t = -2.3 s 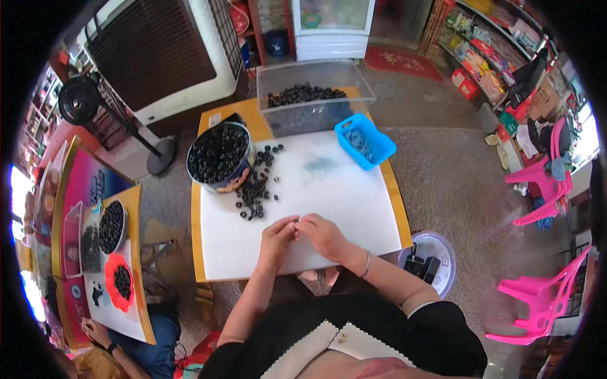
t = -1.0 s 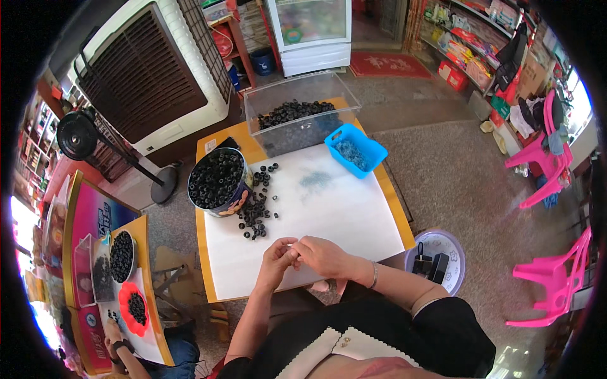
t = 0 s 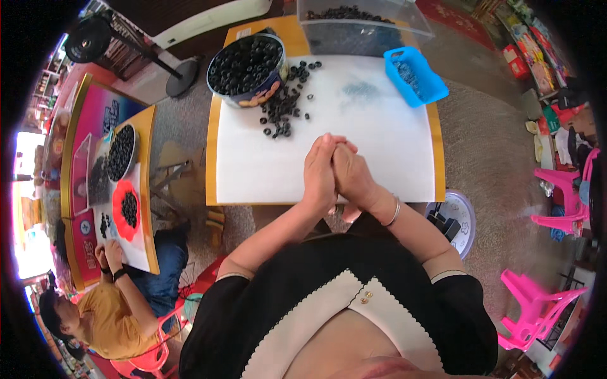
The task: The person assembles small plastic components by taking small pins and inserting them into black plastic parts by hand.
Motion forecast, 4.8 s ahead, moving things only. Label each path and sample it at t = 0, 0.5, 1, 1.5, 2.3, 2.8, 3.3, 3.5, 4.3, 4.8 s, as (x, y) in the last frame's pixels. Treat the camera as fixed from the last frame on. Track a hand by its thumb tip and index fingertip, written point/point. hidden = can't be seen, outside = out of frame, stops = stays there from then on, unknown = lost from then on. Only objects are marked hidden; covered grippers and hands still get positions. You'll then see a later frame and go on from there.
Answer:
black plastic ring part: (324, 159) (329, 152) (334, 156) (341, 159) (342, 168) (330, 175) (346, 156) (344, 159) (340, 163) (340, 164)
left hand: (321, 136)/(341, 141) (307, 126)/(347, 132) (311, 131)/(352, 143) (333, 148)/(337, 147) (311, 144)/(331, 148) (314, 139)/(347, 162) (332, 147)/(337, 151) (338, 154)/(342, 152) (333, 162)/(341, 157) (331, 163)/(340, 160)
right hand: (326, 165)/(329, 159) (322, 164)/(326, 145) (328, 164)/(330, 150) (342, 167)/(334, 145) (341, 181)/(334, 159) (326, 180)/(323, 161) (347, 162)/(339, 149) (345, 168)/(338, 152) (352, 162)/(345, 156) (354, 163)/(348, 156)

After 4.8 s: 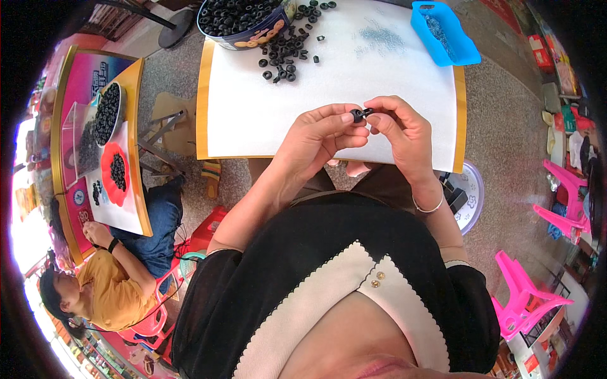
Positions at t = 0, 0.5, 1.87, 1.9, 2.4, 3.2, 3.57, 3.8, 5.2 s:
black plastic ring part: (356, 116) (355, 118) (357, 134) (357, 134) (362, 133) (354, 121) (353, 123) (355, 126) (362, 129)
small black plastic insert: (367, 112) (366, 115) (363, 139) (363, 139) (363, 132) (364, 120) (362, 129) (364, 129) hidden
left hand: (345, 114)/(355, 111) (350, 118)/(354, 110) (352, 133)/(344, 87) (353, 134)/(344, 86) (357, 132)/(346, 91) (346, 117)/(353, 115) (348, 125)/(350, 118) (347, 123)/(353, 119) (339, 116)/(355, 115)
right hand: (374, 117)/(367, 108) (371, 117)/(369, 114) (365, 139)/(352, 123) (365, 142)/(350, 125) (363, 144)/(352, 123) (372, 126)/(365, 116) (369, 131)/(363, 123) (370, 134)/(365, 126) (367, 142)/(354, 122)

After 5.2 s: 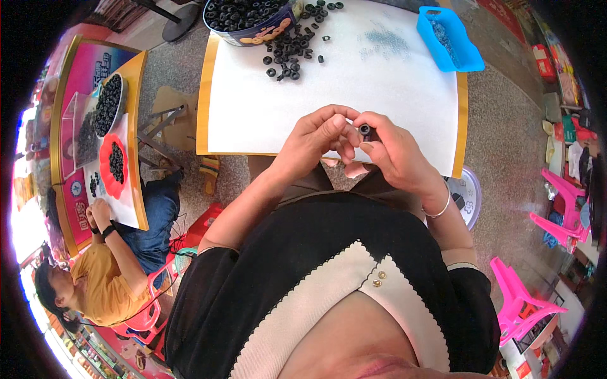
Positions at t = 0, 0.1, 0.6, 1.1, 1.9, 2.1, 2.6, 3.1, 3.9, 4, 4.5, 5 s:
black plastic ring part: (364, 130) (364, 132) (359, 125) (373, 75) outside hidden hidden hidden hidden hidden hidden hidden
black plastic ring part: hidden hidden hidden hidden hidden hidden (323, 20) (347, 54) (379, 85) (386, 87) (389, 94) (340, 91)
left hand: (343, 115)/(358, 115) (345, 115)/(363, 117) (349, 111)/(355, 87) (360, 92)/(367, 107) (342, 82)/(349, 86) (350, 93)/(354, 95) (362, 106)/(362, 104) (341, 77)/(352, 81) (369, 83)/(381, 87) (374, 84)/(389, 89) (380, 88)/(388, 94) (334, 90)/(338, 88)
right hand: (369, 143)/(357, 122) (364, 145)/(353, 123) (355, 131)/(350, 115) (350, 113)/(344, 99) (395, 6)/outside outside (328, 22)/(324, 15) (352, 61)/(351, 50) (393, 94)/(393, 80) (395, 97)/(397, 82) (399, 102)/(401, 88) (373, 62)/(374, 60)

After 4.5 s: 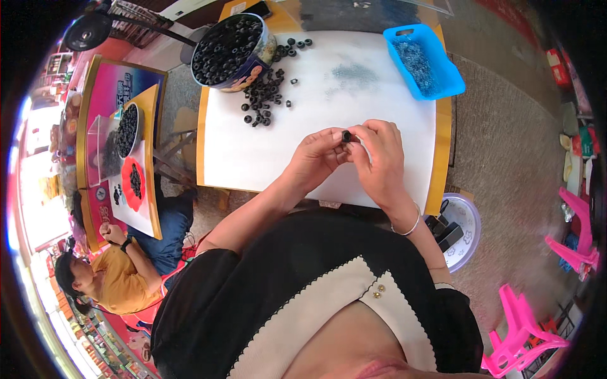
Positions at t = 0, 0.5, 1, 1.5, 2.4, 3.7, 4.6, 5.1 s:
black plastic ring part: (346, 136) (305, 134) (308, 132) (316, 136) (309, 136) (309, 128) (313, 135) (315, 146)
small black plastic insert: (288, 103) (288, 103) (288, 103) (288, 103) (288, 103) (304, 132) hidden hidden
left hand: (337, 131)/(349, 135) (299, 135)/(305, 132) (300, 133)/(312, 126) (309, 137)/(319, 129) (301, 136)/(313, 129) (300, 130)/(309, 122) (310, 137)/(315, 129) (313, 144)/(309, 118)
right hand: (356, 144)/(355, 130) (342, 99)/(344, 97) (334, 114)/(338, 110) (315, 141)/(320, 140) (301, 104)/(306, 92) (312, 133)/(313, 126) (320, 139)/(320, 136) (315, 155)/(303, 141)

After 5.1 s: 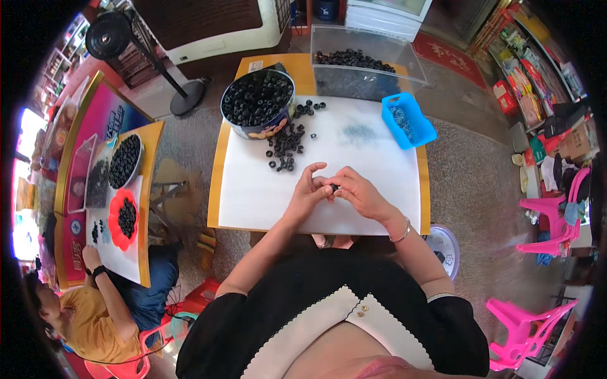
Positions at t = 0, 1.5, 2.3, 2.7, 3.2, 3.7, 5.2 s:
left hand: (332, 186)/(324, 167) (317, 176)/(331, 187) (323, 173)/(339, 177) (327, 175)/(340, 178) (330, 177)/(339, 179) (331, 175)/(339, 178) (334, 181)/(336, 172)
right hand: (337, 193)/(327, 183) (318, 203)/(317, 195) (366, 51)/(375, 35) (316, 129)/(312, 126) (316, 140)/(313, 135) (304, 141)/(298, 135) (344, 182)/(340, 172)

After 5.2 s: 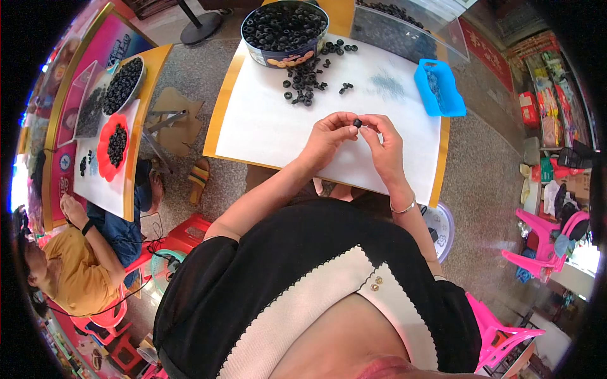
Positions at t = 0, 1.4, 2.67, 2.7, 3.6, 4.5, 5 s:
left hand: (353, 127)/(356, 119) (343, 119)/(350, 115) (347, 118)/(354, 113) (347, 118)/(354, 113) (348, 121)/(356, 116) (352, 128)/(361, 125) (345, 120)/(354, 115)
right hand: (364, 130)/(362, 118) (353, 88)/(352, 84) (365, 114)/(364, 109) (363, 120)/(361, 113) (358, 127)/(358, 119) (368, 103)/(368, 102) (346, 97)/(340, 91)

